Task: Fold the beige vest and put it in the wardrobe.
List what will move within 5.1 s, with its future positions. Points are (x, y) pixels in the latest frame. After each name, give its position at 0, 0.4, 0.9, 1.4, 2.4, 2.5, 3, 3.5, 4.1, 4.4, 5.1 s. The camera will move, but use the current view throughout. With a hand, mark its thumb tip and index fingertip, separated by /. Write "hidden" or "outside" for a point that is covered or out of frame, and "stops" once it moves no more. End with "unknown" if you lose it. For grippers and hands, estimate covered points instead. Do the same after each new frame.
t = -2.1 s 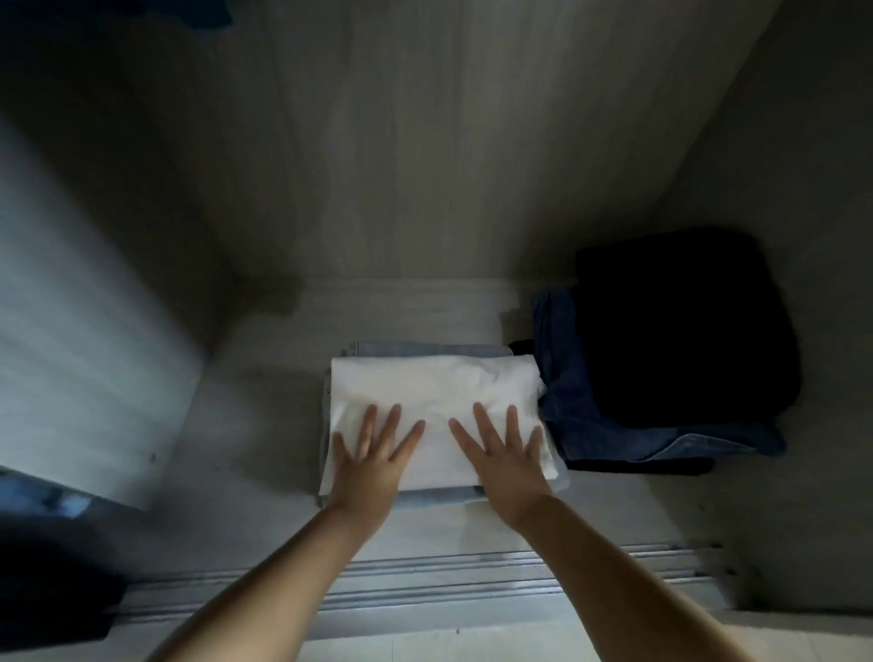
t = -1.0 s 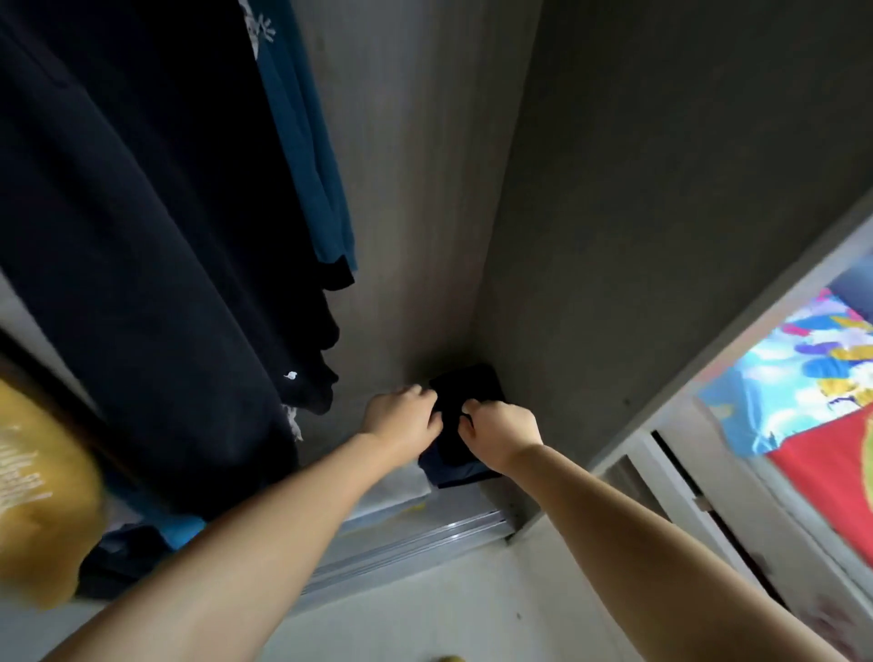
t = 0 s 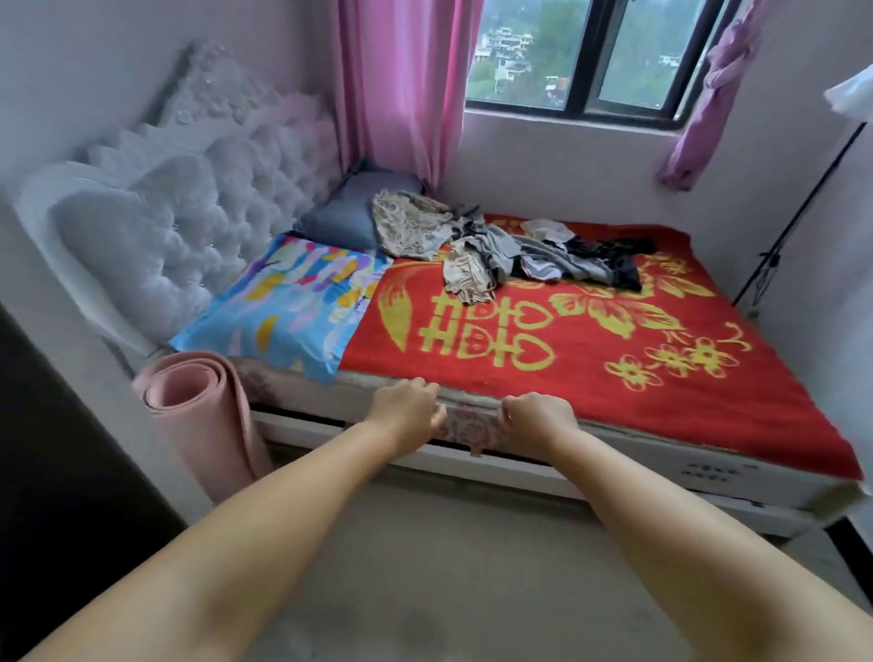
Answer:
beige vest with dark trim: (467, 273) (467, 273) (467, 273) (467, 273) (470, 267) (470, 267) (474, 259) (502, 219) (542, 173) (538, 144) (510, 202)
left hand: (443, 399)/(430, 394) (492, 345)/(479, 346) (475, 279)/(468, 280) (484, 278)/(480, 282) (473, 293)/(477, 291) (475, 286)/(476, 289) (476, 275)/(475, 273) (493, 165)/(498, 166) (523, 141)/(514, 140) (531, 186)/(524, 167) (535, 122)/(531, 128)
right hand: (506, 406)/(512, 418) (540, 358)/(551, 372) (526, 295)/(530, 304) (534, 294)/(537, 296) (492, 319)/(495, 310) (493, 322)/(496, 309) (485, 289)/(486, 283) (524, 182)/(520, 191) (566, 111)/(558, 113) (574, 86)/(569, 83) (524, 142)/(527, 147)

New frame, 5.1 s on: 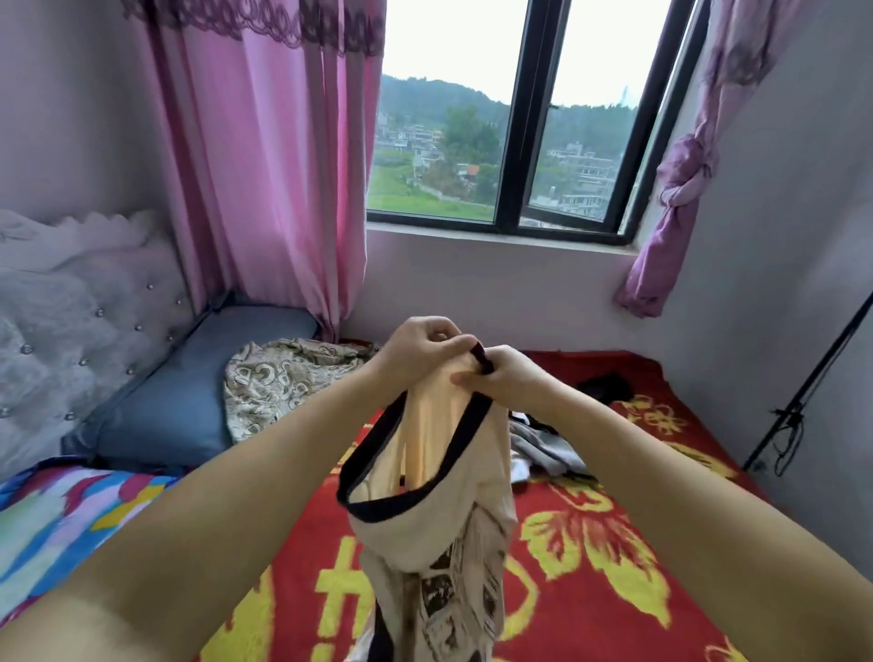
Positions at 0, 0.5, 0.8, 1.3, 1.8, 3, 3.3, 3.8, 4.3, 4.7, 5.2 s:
beige vest with dark trim: (436, 512) (453, 481) (433, 487) (452, 472) (488, 458) (500, 458) (494, 465) (456, 461) (485, 466) (468, 494) (462, 451)
left hand: (474, 341)/(465, 350) (368, 373)/(374, 376) (456, 343)/(454, 351) (467, 393)/(473, 391) (423, 436)/(415, 438) (450, 400)/(446, 398) (453, 368)/(459, 372) (385, 294)/(383, 310) (386, 304)/(396, 323) (477, 336)/(493, 338) (489, 326)/(485, 311)
right hand: (452, 378)/(461, 383) (547, 364)/(540, 376) (446, 399)/(442, 348) (483, 318)/(474, 318) (581, 291)/(581, 288) (489, 281)/(482, 298) (484, 275)/(483, 302) (605, 280)/(603, 300) (593, 308)/(600, 328) (456, 367)/(464, 362) (522, 324)/(476, 306)

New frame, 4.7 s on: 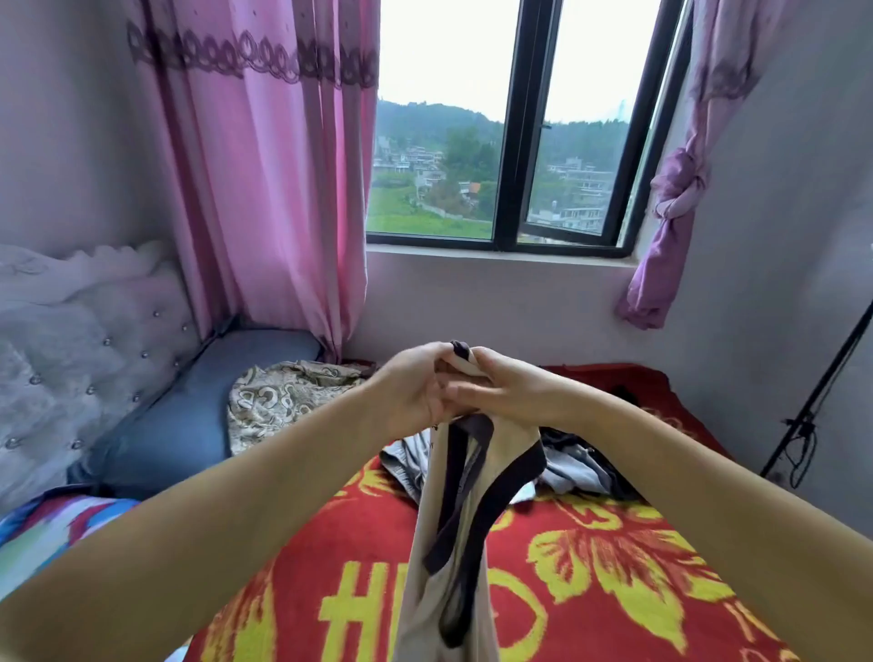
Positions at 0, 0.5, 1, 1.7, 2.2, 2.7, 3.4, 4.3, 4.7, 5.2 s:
beige vest with dark trim: (461, 519) (452, 475) (436, 477) (449, 507) (440, 661) (435, 637) outside outside (434, 653) (434, 661)
left hand: (465, 359)/(481, 361) (474, 350)/(469, 336) (444, 348)/(435, 345) (472, 574)/(469, 549) outside outside outside outside (380, 608)/(380, 591) (375, 654)/(363, 627)
right hand: (445, 391)/(454, 385) (506, 348)/(459, 332) (520, 361)/(508, 372) (545, 530)/(530, 550) outside outside outside outside (467, 597)/(464, 578) (487, 632)/(492, 608)

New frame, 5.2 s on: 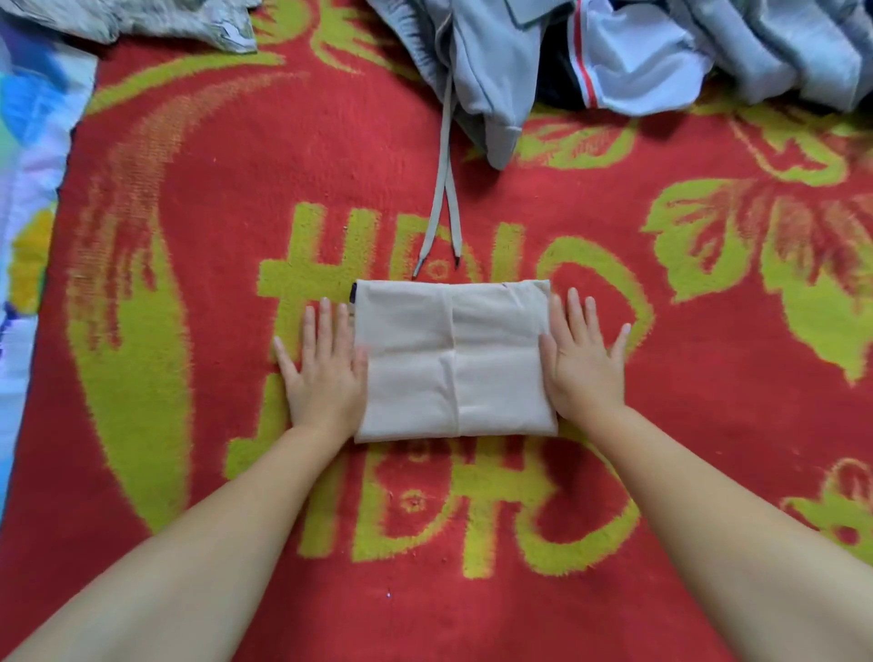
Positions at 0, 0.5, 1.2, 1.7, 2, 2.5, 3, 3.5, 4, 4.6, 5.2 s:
beige vest with dark trim: (454, 359) (453, 360) (452, 350) hidden hidden hidden hidden outside outside outside outside
left hand: (359, 344)/(337, 305) (359, 411)/(334, 366) (388, 390)/(435, 334) outside unknown
right hand: (546, 331)/(558, 293) (550, 414)/(553, 367) (507, 381)/(470, 333) (122, 569)/outside unknown

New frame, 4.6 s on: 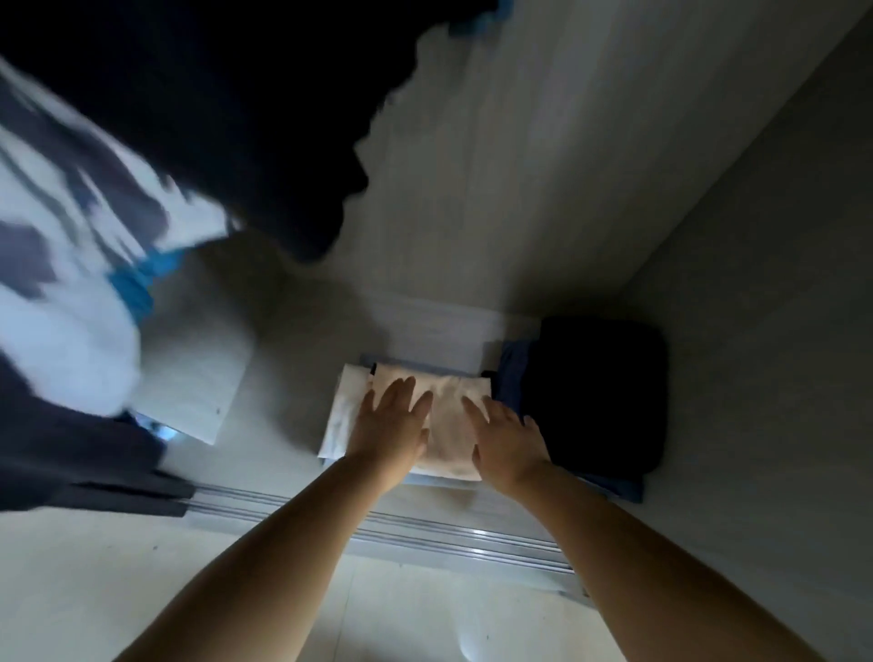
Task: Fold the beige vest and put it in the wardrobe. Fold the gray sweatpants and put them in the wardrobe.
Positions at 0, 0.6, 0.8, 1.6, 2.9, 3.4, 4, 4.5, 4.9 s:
left hand: (426, 422)/(429, 381) (865, 21)/outside unknown
right hand: (477, 443)/(465, 391) outside unknown

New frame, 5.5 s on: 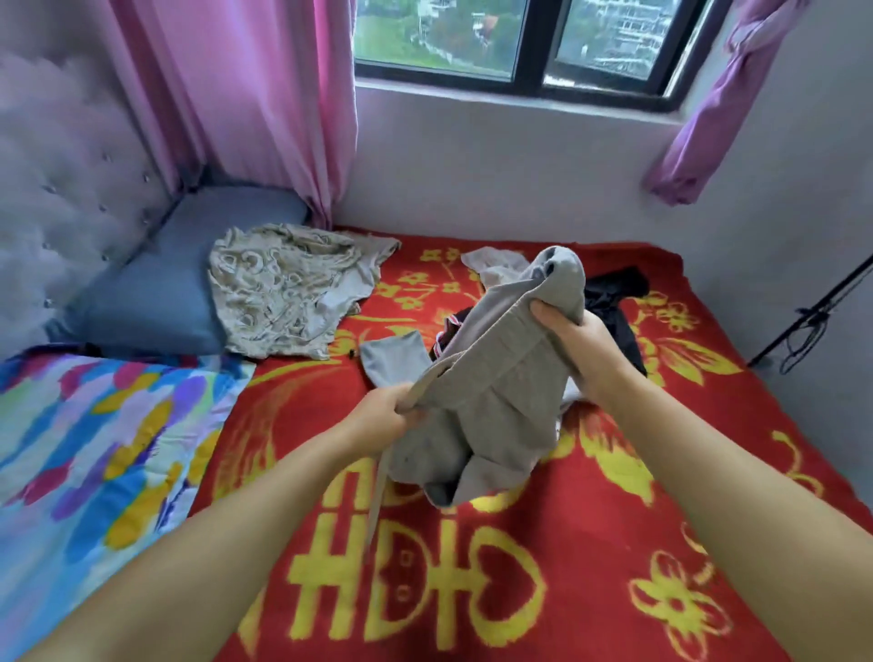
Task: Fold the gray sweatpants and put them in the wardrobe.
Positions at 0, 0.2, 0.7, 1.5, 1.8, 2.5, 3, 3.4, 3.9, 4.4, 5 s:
gray sweatpants: (484, 403) (471, 391) (399, 428) (433, 426) (448, 434) (422, 424) (211, 220) (385, 383) (534, 522) (522, 528) (525, 524)
left hand: (426, 408)/(423, 415) (418, 364)/(410, 367) (406, 311)/(389, 325) (386, 375)/(384, 364) (454, 328)/(482, 294) (330, 367)/(294, 343) outside unknown
right hand: (530, 304)/(530, 303) (562, 304)/(579, 282) (429, 361)/(395, 298) (470, 297)/(469, 290) (474, 304)/(473, 300) (525, 325)/(528, 273) outside unknown

